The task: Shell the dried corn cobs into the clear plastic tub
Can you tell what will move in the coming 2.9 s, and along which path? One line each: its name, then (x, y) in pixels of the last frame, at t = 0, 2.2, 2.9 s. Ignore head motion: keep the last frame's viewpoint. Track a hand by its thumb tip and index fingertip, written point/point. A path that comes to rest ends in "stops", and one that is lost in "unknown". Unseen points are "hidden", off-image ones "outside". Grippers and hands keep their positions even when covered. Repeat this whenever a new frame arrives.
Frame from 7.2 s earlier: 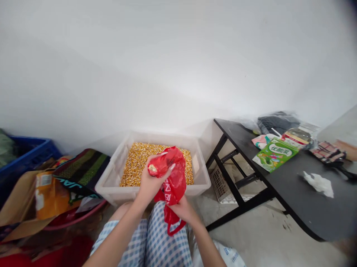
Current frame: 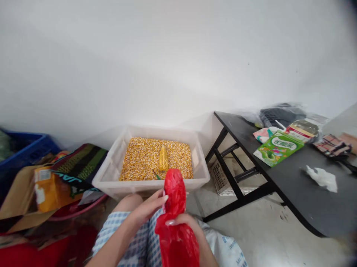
red plastic bag: (176, 220) (145, 225) (154, 218)
left hand: (170, 197)/(178, 192) (141, 179)/(155, 177) (157, 175)/(161, 175)

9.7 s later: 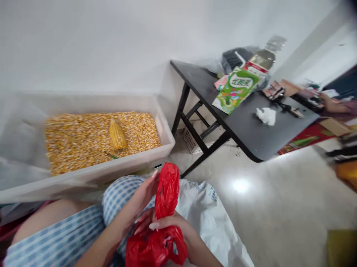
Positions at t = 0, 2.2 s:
red plastic bag: (162, 219) (67, 121)
left hand: (158, 174)/(168, 171) (18, 98)/(44, 104)
right hand: (155, 228)/(146, 226) (72, 124)/(89, 131)

